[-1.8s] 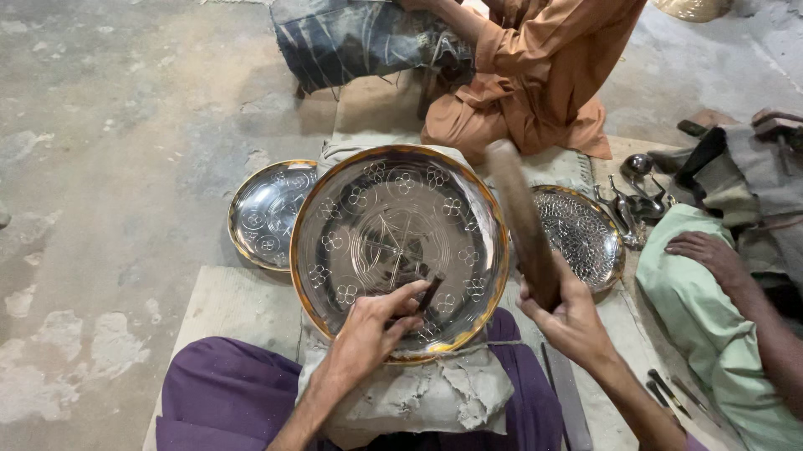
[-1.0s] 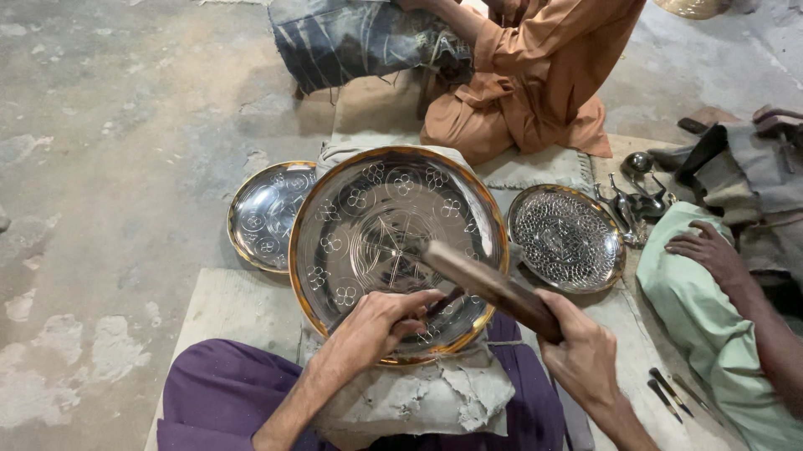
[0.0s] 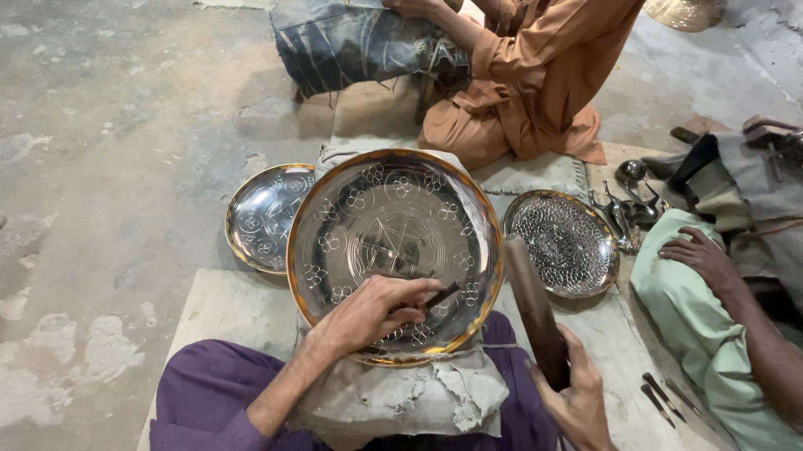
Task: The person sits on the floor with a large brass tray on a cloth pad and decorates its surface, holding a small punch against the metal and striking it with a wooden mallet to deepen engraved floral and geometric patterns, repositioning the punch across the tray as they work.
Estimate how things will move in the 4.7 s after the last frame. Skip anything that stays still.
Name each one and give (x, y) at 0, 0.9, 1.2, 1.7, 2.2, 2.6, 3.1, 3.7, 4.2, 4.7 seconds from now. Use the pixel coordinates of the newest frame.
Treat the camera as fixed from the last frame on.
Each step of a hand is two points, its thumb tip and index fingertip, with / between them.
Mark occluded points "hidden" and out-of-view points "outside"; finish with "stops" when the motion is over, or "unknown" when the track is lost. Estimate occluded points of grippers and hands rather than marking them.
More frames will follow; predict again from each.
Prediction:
wooden mallet stick: (536, 316) (559, 316) (554, 281) (491, 290) (457, 253) (473, 245) (464, 256) (471, 246) (477, 257) (488, 270)
small dark metal punch: (439, 297) (440, 306) (437, 300) (428, 294) (402, 285) (390, 290) (387, 298) (405, 279) (419, 286) (429, 292)
left hand: (424, 321)/(443, 281) (419, 324)/(442, 292) (421, 320)/(441, 286) (419, 314)/(431, 280) (403, 307)/(400, 272) (402, 307)/(385, 275) (402, 308)/(381, 278) (408, 304)/(400, 270) (411, 309)/(421, 276) (414, 315)/(427, 279)
right hand: (532, 366)/(557, 322) (528, 353)/(542, 335) (535, 338)/(565, 294) (545, 327)/(523, 278) (515, 269)/(469, 234) (506, 263)/(471, 215) (503, 260)/(442, 226) (528, 267)/(486, 220) (530, 287)/(510, 243) (532, 309)/(521, 267)

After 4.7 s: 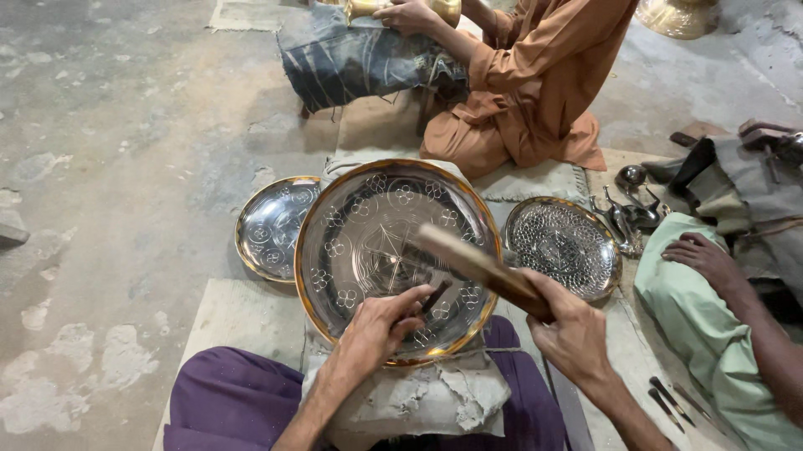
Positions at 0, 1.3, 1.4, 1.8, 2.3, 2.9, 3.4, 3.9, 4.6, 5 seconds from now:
wooden mallet stick: (492, 276) (544, 279) (543, 306) (558, 308) (539, 313) (520, 216) (414, 240) (401, 247) (386, 236) (436, 257)
small dark metal punch: (433, 298) (438, 303) (442, 307) (445, 313) (444, 310) (417, 287) (389, 295) stops
left hand: (419, 321)/(431, 285) (421, 320)/(444, 289) (423, 323)/(448, 295) (422, 327)/(454, 302) (422, 328)/(451, 299) (407, 311)/(411, 273) (401, 311)/(384, 282) (403, 314)/(376, 283) (403, 311)/(380, 292) (404, 311)/(376, 277)
right hand: (536, 314)/(524, 272) (516, 336)/(536, 317) (510, 339)/(525, 323) (521, 340)/(536, 326) (522, 341)/(537, 325) (513, 287)/(529, 228) (485, 263)/(442, 207) (474, 254)/(427, 216) (463, 258)/(422, 206) (467, 252)/(420, 229)

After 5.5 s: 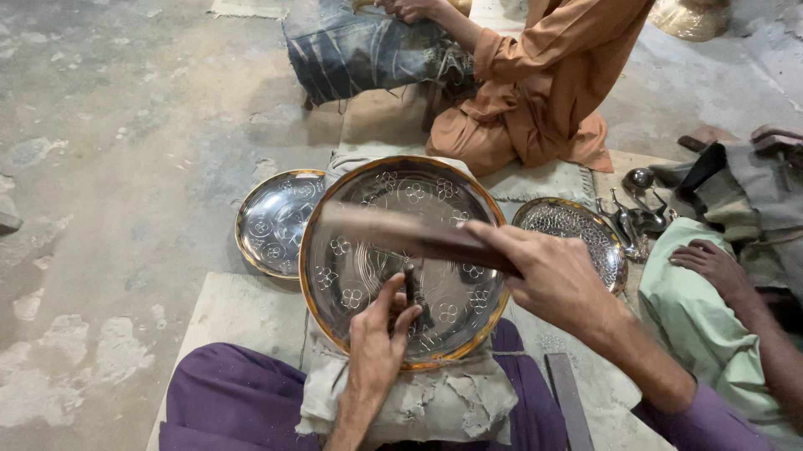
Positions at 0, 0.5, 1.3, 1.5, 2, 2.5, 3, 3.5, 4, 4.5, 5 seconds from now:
wooden mallet stick: (439, 242) (454, 247) (490, 270) (514, 261) (522, 297) (506, 306) (486, 272) (427, 238) (395, 236) (378, 241) (387, 245)
small dark metal punch: (409, 287) (417, 285) (429, 296) (416, 283) (452, 305) (449, 304) (428, 287) (401, 279) (385, 293) stops
left hand: (418, 308)/(408, 271) (416, 312)/(412, 272) (418, 320)/(425, 280) (413, 305)/(414, 264) (431, 320)/(461, 294) (427, 317)/(453, 290) (415, 306)/(429, 267) (406, 299)/(393, 263) (401, 304)/(377, 280) (405, 306)/(384, 292) (401, 302)/(381, 295)
right hand: (503, 271)/(465, 222) (523, 280)/(487, 231) (542, 300)/(517, 259) (545, 309)/(546, 263) (539, 350)/(543, 318) (541, 349)/(538, 314) (547, 302)/(527, 264) (512, 274)/(447, 211) (471, 260)/(426, 213) (454, 266)/(417, 218) (462, 242)/(412, 209)

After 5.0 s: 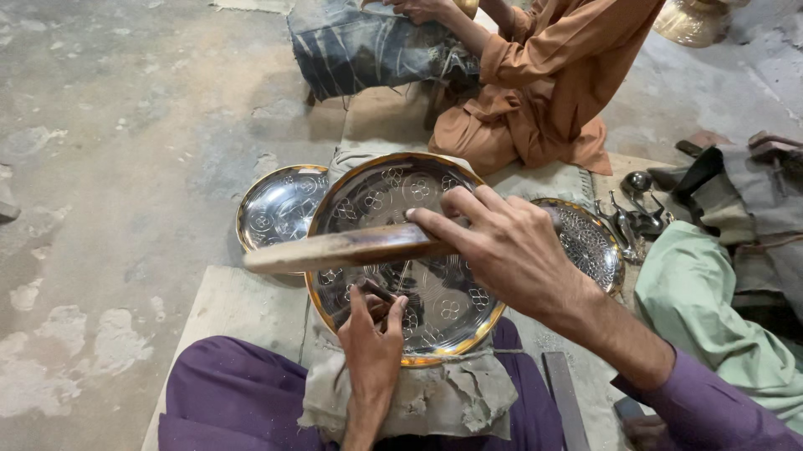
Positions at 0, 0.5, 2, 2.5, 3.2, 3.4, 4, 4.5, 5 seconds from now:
wooden mallet stick: (389, 242) (417, 248) (434, 236) (546, 274) (546, 325) (518, 311) (537, 290) (504, 306) (533, 304)
small dark metal punch: (380, 293) (383, 291) (404, 279) (429, 282) (449, 306) (449, 303) (436, 291) stops
left hand: (401, 299)/(381, 292) (402, 299)/(378, 276) (411, 304)/(401, 273) (417, 304)/(434, 264) (420, 316)/(451, 295) (420, 316)/(451, 293) (419, 311)/(438, 277) stops
right hand: (463, 240)/(415, 206) (452, 246)/(421, 222) (499, 259)/(473, 220) (530, 329)/(544, 302) (524, 357)/(533, 331) (534, 355)/(538, 330) (524, 342)/(546, 303) (538, 351)/(533, 303) (540, 344)/(555, 303)

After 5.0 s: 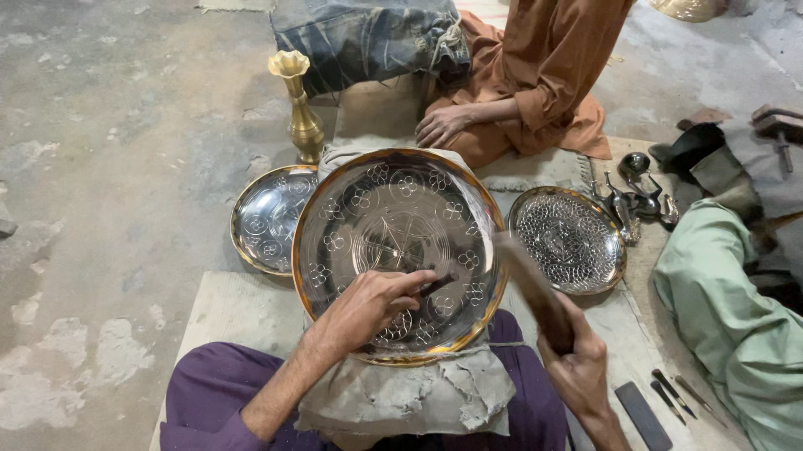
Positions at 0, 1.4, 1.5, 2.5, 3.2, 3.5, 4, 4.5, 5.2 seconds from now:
wooden mallet stick: (534, 294) (450, 245) (478, 261) (484, 255) (430, 243) (470, 238) (535, 316) (536, 335) (481, 263)
small dark metal punch: (435, 286) (382, 308) (379, 310) (370, 315) (381, 315) (403, 307) (431, 322) (392, 311) (382, 323)
left hand: (415, 307)/(435, 272) (388, 333)/(375, 291) (386, 335)/(371, 294) (390, 332)/(366, 304) (394, 332)/(378, 305) (405, 336)/(399, 297) (412, 344)/(431, 306) (400, 336)/(389, 298) (394, 341)/(376, 307)
right hand: (543, 335)/(557, 293) (501, 292)/(468, 231) (495, 274)/(449, 233) (497, 262)/(445, 229) (495, 270)/(442, 212) (502, 291)/(484, 223) (539, 367)/(548, 302) (553, 377)/(550, 318) (498, 274)/(454, 234)

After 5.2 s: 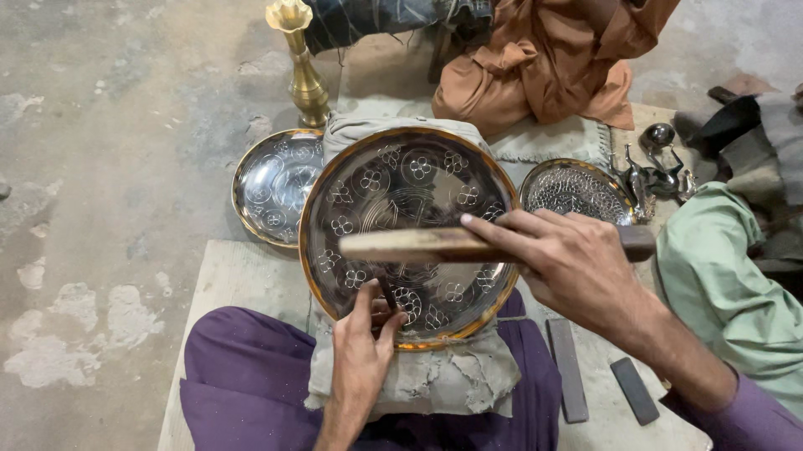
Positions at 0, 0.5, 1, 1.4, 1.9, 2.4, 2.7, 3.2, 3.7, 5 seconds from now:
wooden mallet stick: (492, 244) (503, 244) (491, 245) (465, 235) (510, 246) (517, 263) (523, 269) (563, 283) (543, 324) (511, 251)
small dark metal punch: (388, 296) (383, 297) (383, 300) (387, 297) (390, 298) (415, 292) (429, 288) (444, 295) (421, 283) (394, 299)
left hand: (399, 313)/(382, 279) (403, 309)/(382, 291) (403, 313)/(379, 287) (411, 311)/(392, 294) (406, 313)/(383, 281) (416, 317)/(410, 277) (418, 316)/(425, 273) (426, 318)/(438, 283) (416, 313)/(416, 272) (413, 310)/(391, 290)
right hand: (508, 255)/(466, 215) (517, 252)/(467, 218) (503, 252)/(460, 220) (493, 238)/(441, 203) (521, 245)/(462, 220) (541, 278)/(488, 235) (560, 314)/(544, 249) (552, 337)/(570, 278) (555, 371)/(561, 313) (526, 255)/(469, 224)

